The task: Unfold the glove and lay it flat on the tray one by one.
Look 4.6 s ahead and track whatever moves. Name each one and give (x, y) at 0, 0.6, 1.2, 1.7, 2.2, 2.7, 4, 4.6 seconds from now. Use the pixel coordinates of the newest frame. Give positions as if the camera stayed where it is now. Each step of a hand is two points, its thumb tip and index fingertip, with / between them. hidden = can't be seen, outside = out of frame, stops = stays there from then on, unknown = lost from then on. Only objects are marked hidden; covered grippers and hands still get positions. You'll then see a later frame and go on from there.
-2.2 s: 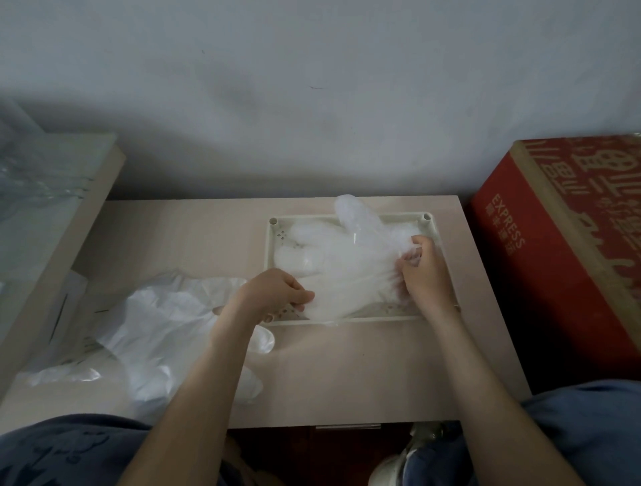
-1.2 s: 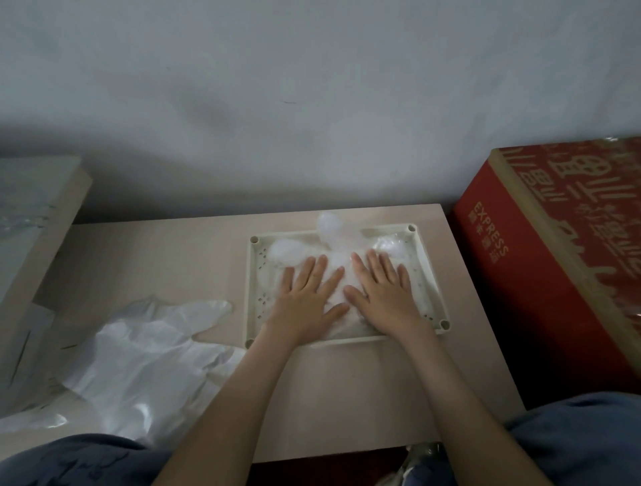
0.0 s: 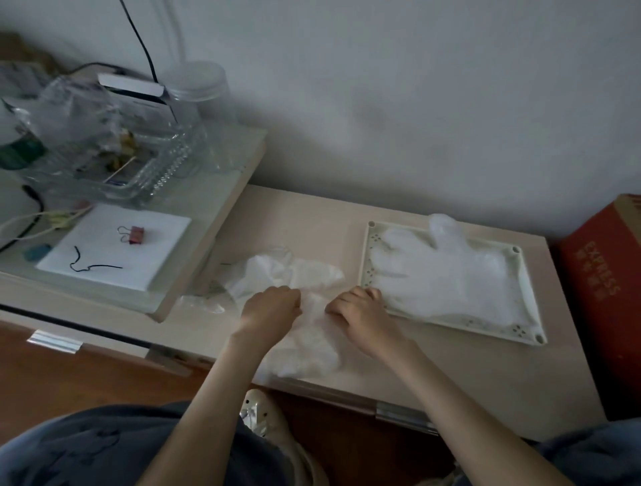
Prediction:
clear plastic glove: (309, 321) (335, 304) (505, 220) (637, 220) (544, 213) (382, 246) (552, 238) (523, 245)
clear plastic glove: hidden hidden hidden hidden (344, 295) (297, 301) stops
left hand: (303, 299)/(297, 299) (316, 268)/(310, 275) (385, 226)/(422, 235) (421, 250)/(420, 255) (344, 259)/(342, 271) (282, 274)/(282, 277) (402, 272)/(394, 286) (445, 297)/(441, 263)
right hand: (333, 307)/(326, 308) (323, 270)/(328, 269) (434, 241)/(399, 246) (472, 254)/(479, 255) (419, 246)/(429, 253) (415, 236)/(413, 245) (496, 260)/(494, 273) (486, 256)/(506, 244)

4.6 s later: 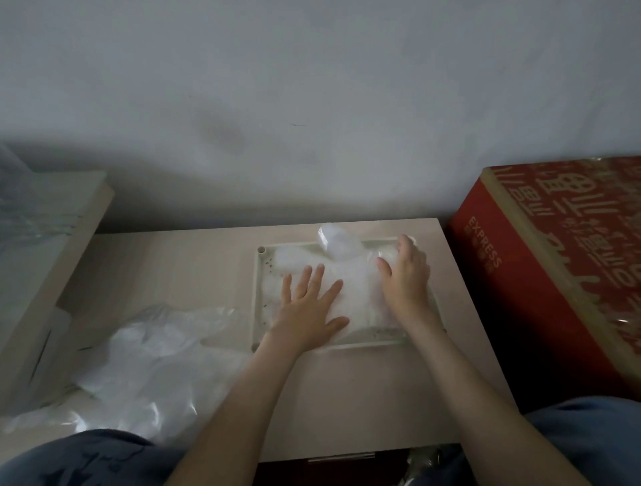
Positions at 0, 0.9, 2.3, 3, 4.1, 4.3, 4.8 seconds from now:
clear plastic glove: (351, 289) outside outside outside outside outside hidden
clear plastic glove: (175, 386) (198, 408) (248, 308) (268, 330) (330, 377) (324, 379) (335, 302)
left hand: (347, 314)/(340, 276) (228, 384)/(181, 334) (227, 281)/(242, 276) (253, 276)/(296, 296) (302, 312)/(298, 327) (292, 295)/(293, 307) (289, 278)/(291, 286)
right hand: (380, 258)/(397, 241) (215, 379)/(204, 335) (299, 283)/(290, 279) (309, 253)/(309, 261) (381, 264)/(331, 320) (345, 310)/(337, 335) (387, 268)/(380, 275)

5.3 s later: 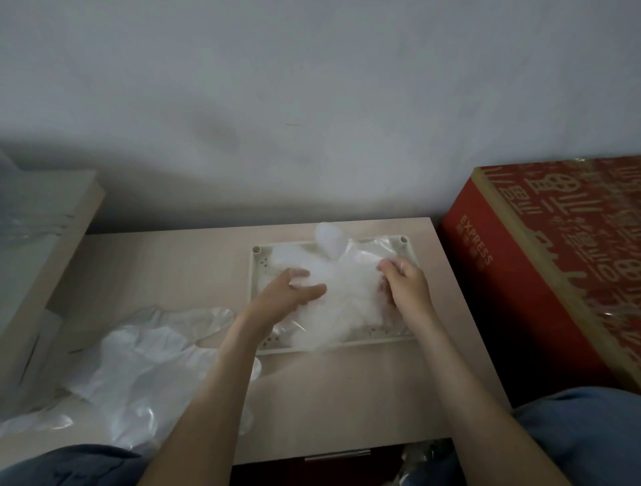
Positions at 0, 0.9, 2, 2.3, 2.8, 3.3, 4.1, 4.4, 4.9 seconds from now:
clear plastic glove: (343, 293) (350, 293) (329, 291) (334, 290) (330, 289) (342, 286) (350, 284) stops
left hand: (324, 285)/(311, 278) (319, 288)/(326, 297) (290, 276)/(270, 272) (324, 303)/(308, 317) (311, 314)/(295, 332) (339, 293)/(329, 261) (260, 335)/(252, 305) (216, 401)/(195, 371) (169, 355)/(170, 360)
right hand: (383, 265)/(378, 275) (404, 250)/(395, 253) (373, 273)/(371, 277) (375, 276)/(375, 277) (379, 278)/(379, 285) (381, 270)/(383, 272) (284, 314)/(286, 276) (212, 392)/(205, 354) (201, 355)/(207, 343)

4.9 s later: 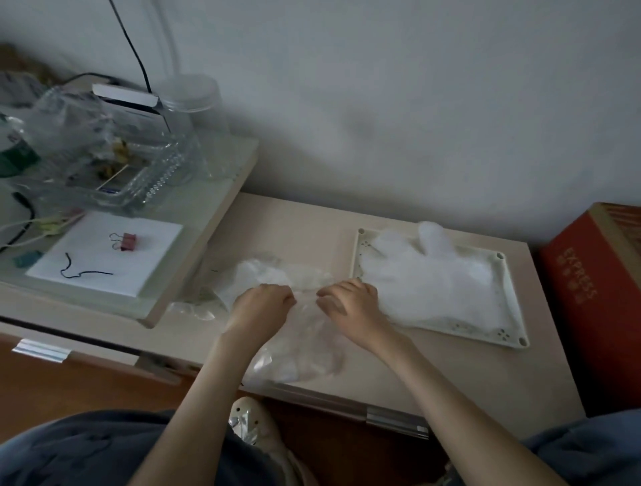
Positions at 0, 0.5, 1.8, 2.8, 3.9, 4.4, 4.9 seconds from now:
clear plastic glove: (303, 331) (308, 263) (438, 285) (454, 264) (451, 283) (436, 277) (431, 279)
left hand: (291, 290)/(286, 296) (311, 241)/(333, 238) (411, 285)/(409, 289) (429, 270)/(416, 278) (436, 298)/(436, 295) (409, 253)/(402, 265) (404, 252)/(403, 262)
right hand: (317, 297)/(317, 292) (354, 259)/(331, 260) (483, 280)/(482, 281) (491, 258)/(488, 247) (493, 269)/(487, 255) (486, 279)/(482, 269) (476, 290)/(475, 288)

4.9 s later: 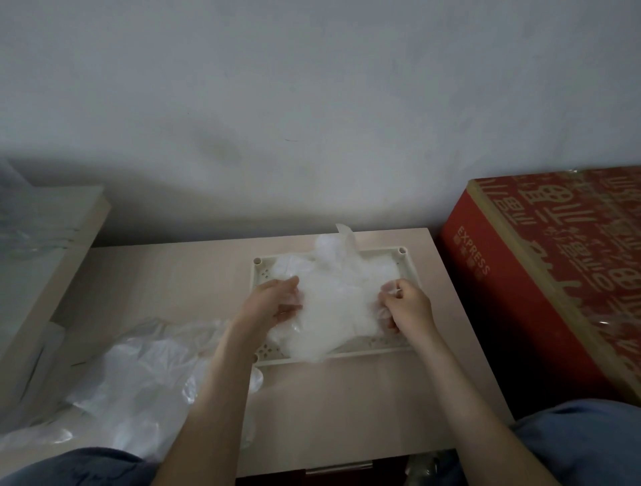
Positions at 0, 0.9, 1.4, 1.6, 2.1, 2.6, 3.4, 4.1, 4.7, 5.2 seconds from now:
clear plastic glove: hidden hidden hidden hidden hidden hidden hidden hidden (183, 414) (198, 411)
left hand: (299, 279)/(301, 289) (325, 308)/(318, 324) (299, 261)/(315, 278) (294, 252)/(322, 274) (309, 255)/(315, 255) (304, 251)/(292, 235) (341, 318)/(328, 280) (331, 280)/(327, 244) (170, 397)/(158, 353) (193, 408)/(182, 355)
right hand: (384, 295)/(382, 294) (391, 291)/(389, 302) (390, 301)/(381, 306) (389, 302)/(378, 305) (387, 301)/(382, 307) (392, 298)/(390, 304) (348, 297)/(351, 268) (349, 289)/(366, 257) (198, 418)/(185, 382) (187, 362)/(194, 362)

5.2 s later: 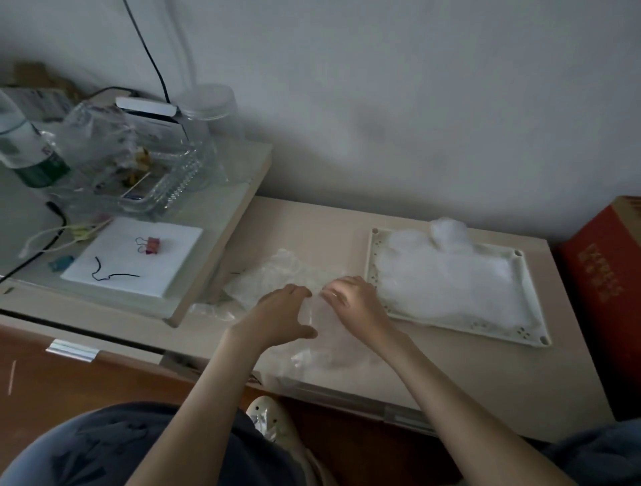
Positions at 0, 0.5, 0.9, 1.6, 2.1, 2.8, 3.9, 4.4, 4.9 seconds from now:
clear plastic glove: (320, 331) (303, 258) (356, 253) (445, 278) (450, 282) (455, 281) (446, 279) (475, 267) (448, 276)
left hand: (320, 326)/(312, 286) (298, 233)/(308, 240) (350, 222)/(375, 228) (418, 224)/(421, 243) (425, 264)/(422, 259) (425, 267)/(421, 273) (403, 244)/(405, 243) (489, 233)/(490, 235) (429, 215)/(432, 219)
right hand: (322, 289)/(322, 293) (357, 244)/(376, 224) (393, 235)/(350, 238) (496, 280)/(489, 262) (499, 282)/(494, 270) (519, 271)/(511, 266) (507, 262)/(498, 262) (505, 236)/(510, 234) (501, 255)/(497, 253)

